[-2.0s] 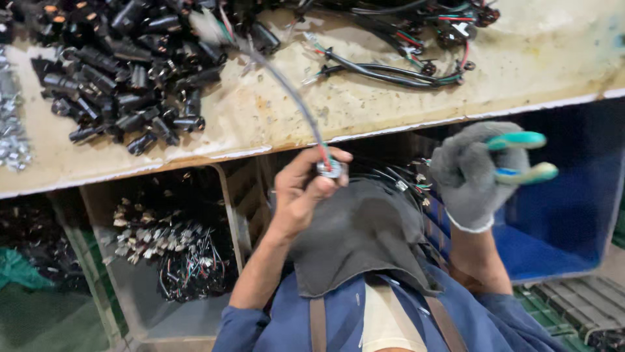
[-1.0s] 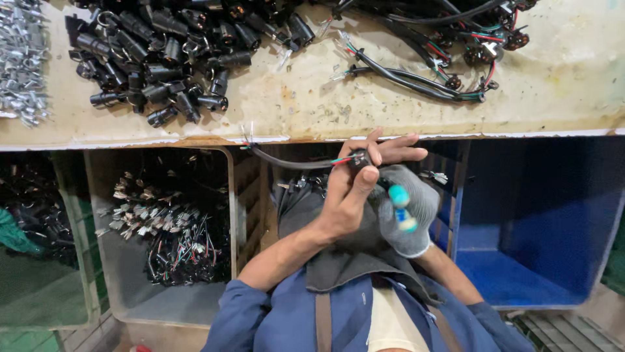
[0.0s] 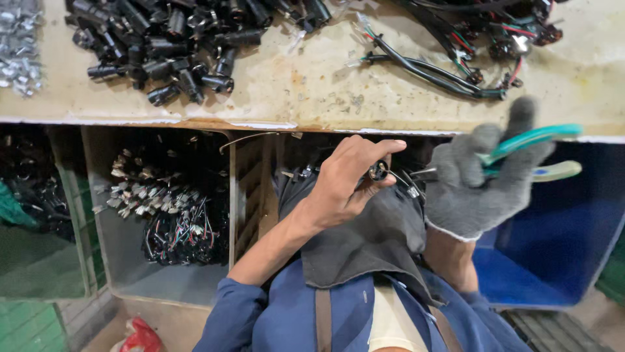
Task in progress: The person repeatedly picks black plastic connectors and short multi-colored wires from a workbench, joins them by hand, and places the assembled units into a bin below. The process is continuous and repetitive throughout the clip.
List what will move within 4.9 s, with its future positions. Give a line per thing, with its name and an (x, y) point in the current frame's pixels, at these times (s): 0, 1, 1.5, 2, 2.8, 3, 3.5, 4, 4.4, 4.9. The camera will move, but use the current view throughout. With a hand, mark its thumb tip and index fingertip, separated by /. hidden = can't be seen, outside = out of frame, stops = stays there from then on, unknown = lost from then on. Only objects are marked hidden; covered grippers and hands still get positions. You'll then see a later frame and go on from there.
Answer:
teal-handled pliers: (508, 161) (534, 131) (491, 136) (522, 98) (578, 30) (575, 29) (513, 115) (498, 136) (533, 135) (453, 123)
black cylindrical connector: (378, 170) (391, 167) (332, 93) (334, 85) hidden hidden hidden hidden hidden hidden
black cylindrical connector: hidden hidden hidden hidden hidden hidden hidden (252, 148) (285, 119) (326, 83)
left hand: (396, 182)/(399, 145) (387, 174)/(397, 152) (346, 95)/(334, 69) (349, 86)/(338, 58) (547, 154)/(604, 178) outside outside (245, 138)/(262, 127) (263, 151)/(249, 141) (317, 68)/(324, 57)
right hand: (544, 150)/(487, 132) (581, 133)/(529, 142) (510, 112)/(512, 92) outside (583, 14)/(602, 4) (582, 11)/(596, 7) (521, 83)/(528, 75) (489, 122)/(491, 113) (507, 111)/(514, 117) (436, 113)/(443, 97)

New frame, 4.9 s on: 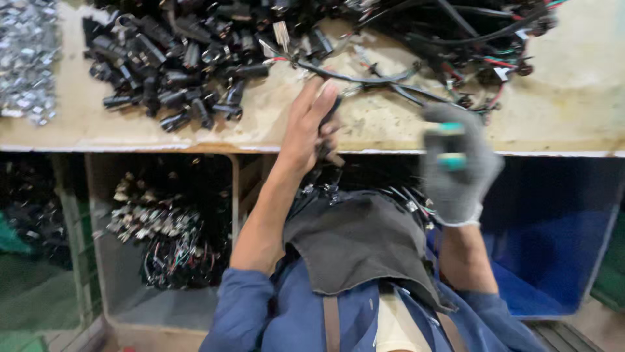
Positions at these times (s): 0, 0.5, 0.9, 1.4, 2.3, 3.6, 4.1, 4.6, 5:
teal-handled pliers: (449, 145) (409, 75) (432, 205) (518, 184) (452, 147) (479, 115) (461, 93) (407, 202) (418, 202)
black cylindrical connector: (330, 110) (346, 146) (360, 175) (368, 192) hidden hidden hidden hidden hidden
black sleeved wire harness: (352, 79) (349, 71) (352, 104) (335, 136) hidden hidden hidden hidden hidden
black sleeved wire harness: hidden hidden hidden hidden hidden (390, 62) (392, 62) (349, 117) (346, 120)
left hand: (322, 97)/(327, 86) (342, 171)/(350, 176) (361, 179)/(369, 166) (375, 196)/(377, 176) (307, 50)/(330, 27) (346, 169)/(355, 171) (371, 187)/(377, 174) (376, 185)/(380, 172) (377, 184)/(385, 174)
right hand: (433, 136)/(439, 122) (430, 76)/(425, 59) (384, 190)/(393, 176) (434, 182)/(437, 173) (451, 150)/(460, 139) (464, 108)/(477, 108) (475, 99)/(478, 84) (387, 186)/(393, 179) (395, 187)/(396, 179)

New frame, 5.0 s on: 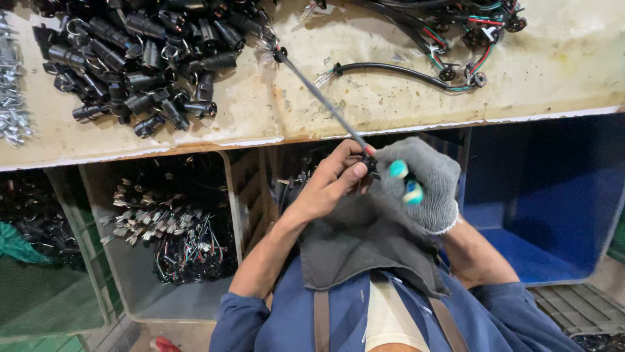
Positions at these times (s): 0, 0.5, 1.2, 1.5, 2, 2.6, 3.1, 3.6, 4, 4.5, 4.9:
teal-handled pliers: (405, 182) (388, 192) (476, 128) (420, 47) (427, 36) (393, 113) (379, 189) (471, 120) (385, 13) (431, 120) (430, 100)
black cylindrical connector: (365, 165) (355, 168) (356, 188) (342, 183) (326, 176) hidden hidden hidden hidden hidden hidden
black sleeved wire harness: (324, 102) (320, 100) (329, 120) (383, 198) (383, 175) hidden hidden hidden hidden hidden hidden
black cylindrical connector: hidden hidden hidden hidden hidden (326, 141) (339, 168) (345, 178) hidden hidden hidden
black sleeved wire harness: hidden hidden hidden hidden hidden (360, 46) (343, 81) (355, 94) (396, 182) (382, 170) hidden
left hand: (364, 166)/(373, 154) (368, 169)/(368, 151) (369, 197)/(366, 156) (337, 190)/(345, 164) (240, 36)/(255, 17) (333, 160)/(333, 125) (360, 170)/(361, 149) (362, 183)/(358, 162) (363, 222)/(387, 191) (223, 61)/(220, 48) (310, 142)/(301, 115)
right hand: (381, 168)/(381, 160) (379, 166)/(381, 156) (433, 144)/(430, 150) (423, 56)/(435, 44) (431, 48)/(448, 33) (401, 111)/(405, 87) (363, 171)/(361, 159) (423, 134)/(417, 138) (363, 26)/(361, 9) (429, 107)/(437, 102) (431, 100)/(436, 88)

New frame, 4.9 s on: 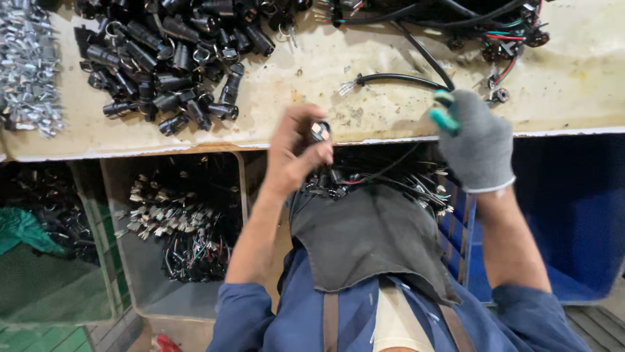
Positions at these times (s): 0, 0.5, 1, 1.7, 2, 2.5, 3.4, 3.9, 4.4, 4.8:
teal-handled pliers: (445, 112) (410, 172) (470, 102) (473, 136) (507, 122) (436, 110) (493, 113) (416, 24) (420, 100) (466, 131)
black cylindrical connector: (319, 132) (361, 176) (362, 184) (328, 192) hidden hidden hidden hidden hidden hidden
black sleeved wire harness: (427, 54) (378, 95) (379, 102) (392, 193) hidden hidden hidden hidden hidden hidden
black cylindrical connector: hidden hidden hidden hidden (249, 55) (364, 176) (374, 187) hidden hidden hidden
black sleeved wire harness: (415, 79) (415, 79) (415, 79) (417, 87) (444, 81) (377, 82) (329, 144) (393, 187) hidden hidden
black sleeved wire harness: hidden hidden hidden hidden hidden hidden hidden hidden (379, 60) (392, 81)
left hand: (327, 148)/(319, 122) (375, 183)/(376, 157) (370, 194)/(368, 156) (280, 69)/(293, 48) (267, 75)/(252, 51) (377, 190)/(380, 165) (384, 199)/(380, 151) (344, 192)/(344, 158) (279, 13)/outside (281, 58)/(304, 38)
right hand: (446, 113)/(451, 101) (397, 173)/(396, 168) (428, 119)/(434, 119) (476, 136)/(477, 110) (499, 130)/(503, 113) (431, 118)/(449, 103) (430, 151)/(433, 142) (426, 16)/(441, 14) (424, 90)/(424, 70) (458, 132)/(464, 110)

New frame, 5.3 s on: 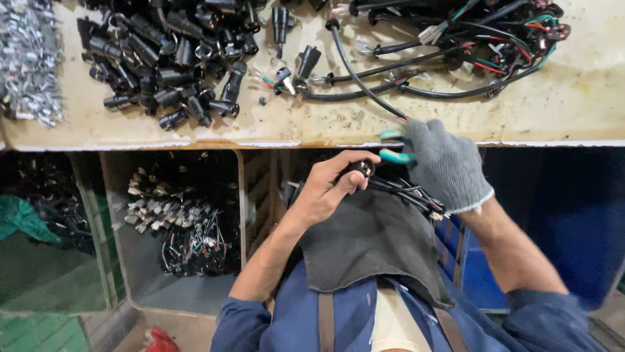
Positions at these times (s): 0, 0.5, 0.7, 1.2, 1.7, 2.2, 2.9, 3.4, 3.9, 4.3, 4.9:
teal-handled pliers: (398, 147) (406, 181) (506, 182) (401, 86) (390, 138) (383, 145) (399, 191) (482, 121) (403, 139) (460, 79) (397, 131)
black cylindrical connector: (359, 169) (360, 171) (368, 184) hidden hidden hidden hidden hidden hidden hidden hidden
black sleeved wire harness: (356, 78) (334, 100) (342, 112) (399, 217) hidden hidden hidden hidden hidden hidden hidden
black cylindrical connector: (309, 62) (309, 62) (309, 62) (309, 62) (315, 59) (344, 166) (357, 181) (382, 195) hidden hidden hidden
black sleeved wire harness: (352, 95) (352, 95) (352, 95) (349, 98) (341, 105) (342, 102) (320, 132) (347, 137) (399, 182) hidden hidden
black cylindrical connector: (280, 22) (280, 22) (280, 22) (280, 22) (280, 22) (280, 22) (280, 22) (280, 22) (280, 22) (269, 41) (350, 162)
black sleeved wire harness: hidden hidden hidden hidden hidden hidden hidden hidden (362, 55) (373, 62) (347, 91)
left hand: (364, 177)/(374, 161) (373, 178)/(373, 160) (376, 186)/(377, 166) (352, 196)/(358, 170) (324, 66)/(307, 40) (361, 169)/(353, 160) (369, 181)/(369, 159) (386, 210)/(390, 170) (296, 84)/(291, 64) (284, 52)/(271, 24) (356, 171)/(355, 156)
right hand: (408, 150)/(411, 131) (390, 177)/(393, 169) (434, 177)/(434, 187) (423, 88)/(419, 70) (409, 141)/(397, 122) (402, 152)/(401, 127) (388, 187)/(389, 174) (424, 142)/(436, 124) (433, 119)/(427, 98) (475, 81)/(471, 66) (411, 128)/(414, 110)

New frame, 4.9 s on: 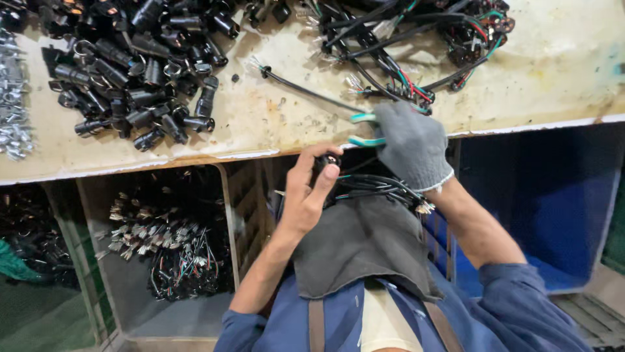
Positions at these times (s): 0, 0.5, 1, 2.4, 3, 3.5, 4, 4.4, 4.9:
teal-handled pliers: (369, 130) (434, 107) (453, 151) (389, 120) (375, 201) (448, 115) (412, 82) (373, 157) (373, 136)
black cylindrical connector: (327, 164) (335, 169) (339, 181) hidden hidden hidden hidden hidden hidden
black sleeved wire harness: (317, 96) (344, 84) (308, 113) (371, 187) hidden hidden hidden hidden hidden
black cylindrical connector: hidden hidden hidden (276, 6) (342, 181) (343, 184) hidden hidden hidden
black sleeved wire harness: hidden hidden hidden hidden (345, 114) (341, 120) (388, 238) hidden hidden
black cylindrical connector: hidden hidden hidden hidden hidden hidden (273, 20) (302, 83) (331, 148)
left hand: (333, 172)/(332, 158) (341, 178)/(344, 162) (350, 181)/(350, 164) (286, 25)/(273, 5) (358, 178)/(360, 162) (354, 184)/(357, 164) (345, 206)/(346, 180) (266, 36)/outside (321, 149)/(342, 135)
right hand: (382, 126)/(382, 108) (397, 128)/(398, 110) (390, 153)/(392, 154) (406, 122)/(412, 112) (359, 186)/(362, 174) (408, 138)/(411, 138) (399, 73)/(398, 59) (383, 137)/(380, 123) (377, 129)/(378, 107)

